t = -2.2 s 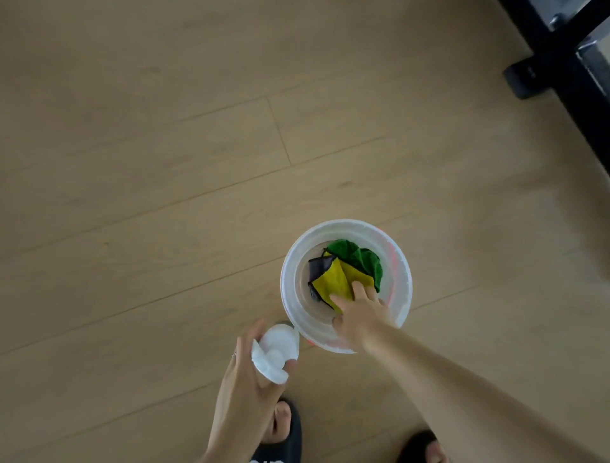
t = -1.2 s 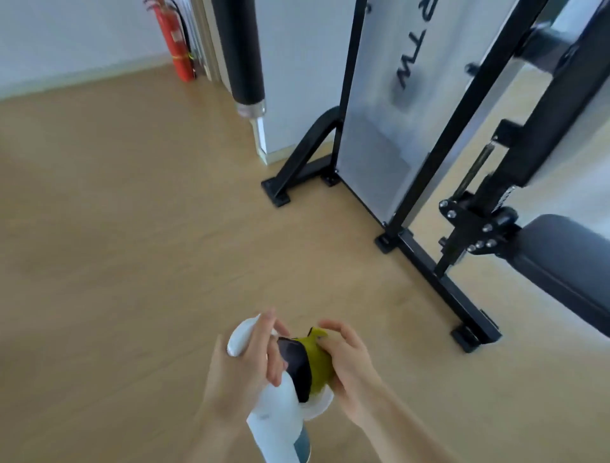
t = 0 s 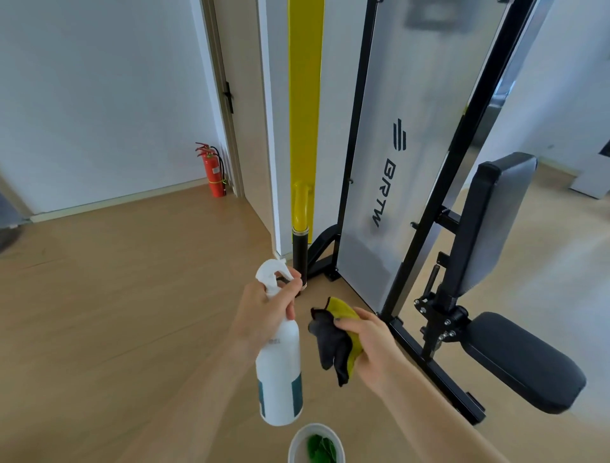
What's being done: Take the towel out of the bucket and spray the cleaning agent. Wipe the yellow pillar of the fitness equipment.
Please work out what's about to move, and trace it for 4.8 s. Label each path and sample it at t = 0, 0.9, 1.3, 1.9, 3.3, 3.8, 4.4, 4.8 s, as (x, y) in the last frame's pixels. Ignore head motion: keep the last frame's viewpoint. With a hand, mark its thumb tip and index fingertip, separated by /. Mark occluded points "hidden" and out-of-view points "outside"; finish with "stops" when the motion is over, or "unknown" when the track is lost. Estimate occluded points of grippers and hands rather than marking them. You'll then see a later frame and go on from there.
white spray bottle: (278, 358) (259, 320) (244, 329) (246, 282) (248, 242) stops
yellow and gray towel: (336, 339) (339, 281) (330, 278) (306, 259) (295, 252) (295, 256) (297, 250) (291, 257)
left hand: (295, 277)/(299, 285) (283, 253)/(281, 279) (275, 264)/(274, 287) (273, 224)/(273, 239) (296, 197)/(306, 194) (293, 197)/(304, 194) (294, 198)/(304, 194) (289, 196)/(300, 191)
right hand: (334, 325)/(339, 310) (351, 265)/(343, 263) (346, 264)/(332, 263) (314, 255)/(310, 232) (283, 241)/(294, 235) (281, 247)/(291, 242) (282, 235)/(293, 235) (279, 256)/(283, 250)

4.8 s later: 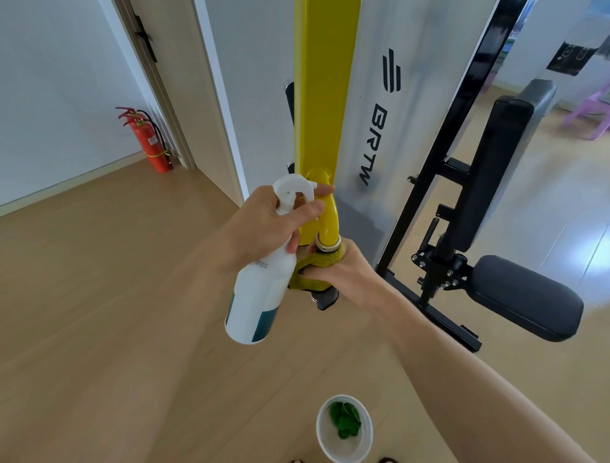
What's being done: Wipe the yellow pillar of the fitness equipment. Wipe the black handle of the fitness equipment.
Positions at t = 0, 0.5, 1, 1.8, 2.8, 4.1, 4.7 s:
white spray bottle: (264, 279) (277, 280) (271, 283) (276, 280) (245, 288) (209, 202) (219, 186)
yellow and gray towel: (315, 269) (321, 289) (321, 270) (326, 262) (348, 311) (261, 229) (262, 214)
left hand: (318, 197)/(331, 187) (330, 200)/(343, 188) (322, 200)/(335, 188) (328, 200)/(340, 188) (275, 195)/(282, 217) (267, 162)/(260, 180) (280, 174)/(276, 176)
right hand: (304, 275)/(306, 263) (312, 287)/(319, 275) (304, 263)/(311, 258) (308, 254)/(317, 250) (340, 298)/(344, 291) (254, 220)/(258, 219) (260, 189)/(269, 198)

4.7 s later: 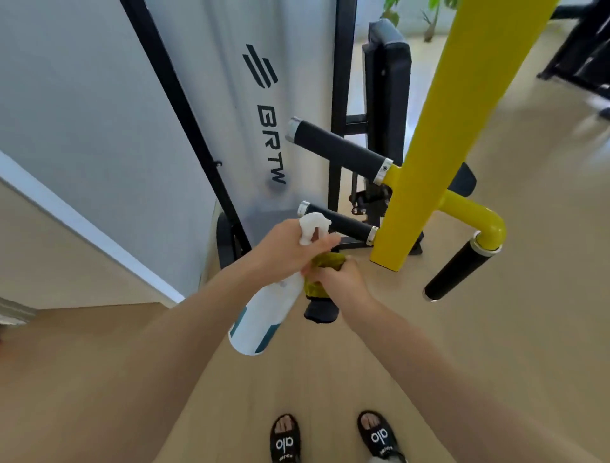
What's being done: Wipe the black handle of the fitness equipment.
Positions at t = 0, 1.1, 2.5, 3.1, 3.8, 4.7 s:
white spray bottle: (272, 301) (241, 268) (268, 270) stops
yellow and gray towel: (323, 284) (312, 211) (336, 250) (338, 238) (340, 233) (337, 228)
left hand: (336, 232)/(325, 238) (284, 198)/(281, 205) (314, 216)/(302, 220) (311, 211)/(303, 212) (312, 212)/(302, 212) (311, 206)/(303, 207)
right hand: (300, 264)/(306, 264) (310, 226)/(325, 183) (328, 251)/(336, 246) (350, 242)/(350, 230) (352, 236)/(360, 220) (351, 241)/(354, 212)

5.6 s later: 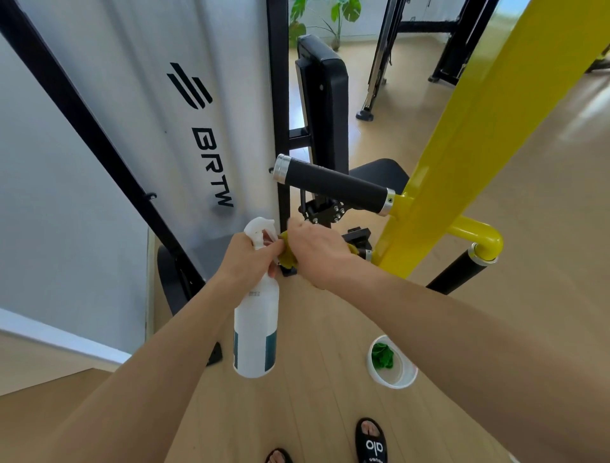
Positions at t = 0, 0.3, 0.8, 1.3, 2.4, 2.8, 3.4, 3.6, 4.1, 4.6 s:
white spray bottle: (256, 312) (257, 309) (254, 308) (262, 306) (220, 297) (226, 327) (226, 323) (213, 314) (227, 268) (228, 258)
yellow and gray towel: (288, 250) (302, 253) (285, 247) (315, 247) (296, 266) (294, 275) (335, 277) (332, 261) (315, 189) (311, 186)
left hand: (281, 240)/(274, 248) (285, 237)/(279, 240) (278, 233)/(274, 240) (285, 230)/(277, 235) (265, 217)/(255, 226) (307, 219)/(289, 243) (287, 208)/(262, 233) (265, 190)/(247, 212) (269, 147)/(259, 168) (273, 147)/(265, 164)
right hand: (297, 257)/(295, 234) (319, 259)/(314, 230) (290, 248)/(288, 226) (326, 254)/(326, 230) (312, 273)/(304, 245) (304, 284)/(303, 252) (337, 286)/(337, 266) (330, 264)/(334, 243) (336, 205)/(338, 161) (305, 203)/(336, 152)

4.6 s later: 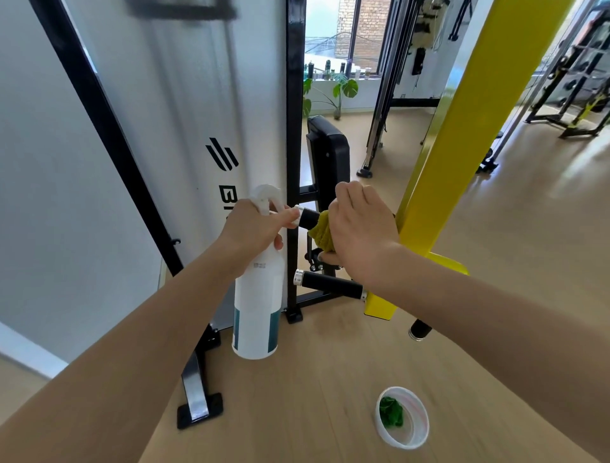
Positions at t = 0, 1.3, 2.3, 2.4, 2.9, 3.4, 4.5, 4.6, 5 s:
yellow and gray towel: (323, 232) (318, 226) (302, 210) (302, 217) (334, 229) (293, 216) (290, 212) (291, 213) (307, 218)
left hand: (297, 203)/(291, 215) (296, 204)/(291, 216) (304, 201)/(299, 218) (296, 200)/(290, 216) (294, 204)/(292, 217) (292, 212)/(287, 220) (288, 216)/(287, 224) (291, 214)/(290, 222) (296, 201)/(293, 212)
right hand: (319, 245)/(342, 207) (309, 240)/(319, 212) (313, 221)/(306, 196) (306, 229)/(306, 196) (355, 240)/(354, 210) (302, 221)/(296, 201) (306, 224)/(297, 207) (305, 215)/(303, 206) (316, 229)/(313, 207)

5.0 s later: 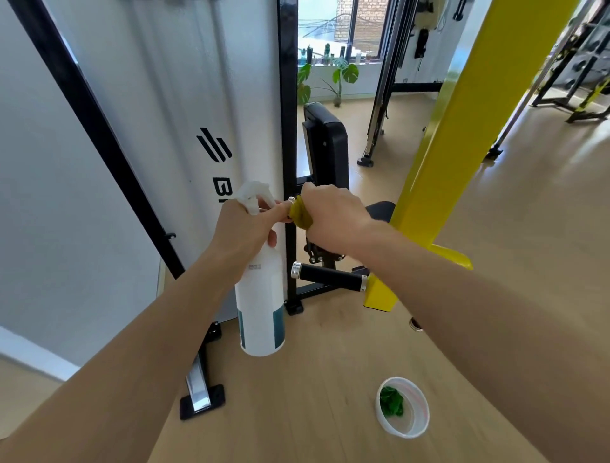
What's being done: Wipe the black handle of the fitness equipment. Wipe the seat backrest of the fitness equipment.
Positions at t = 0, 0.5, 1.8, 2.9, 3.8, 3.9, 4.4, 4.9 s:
white spray bottle: (260, 284) (263, 287) (249, 285) (306, 350) (557, 363) (542, 342) (505, 257) (494, 228)
yellow and gray towel: (300, 213) (331, 245) (281, 218) (320, 269) (561, 277) (549, 268) (525, 239) (501, 203)
left hand: (287, 195)/(284, 207) (286, 201)/(288, 215) (277, 208)/(276, 218) (305, 265)/(304, 275) (555, 279)/(557, 297) (535, 265)/(533, 281) (498, 205)/(493, 215) (473, 190)/(477, 197)
right hand: (309, 224)/(306, 201) (356, 252)/(355, 218) (302, 226)/(289, 194) (341, 276)/(320, 248) (566, 247)/(527, 254) (555, 239)/(522, 246) (528, 220)/(521, 227) (506, 196)/(493, 200)

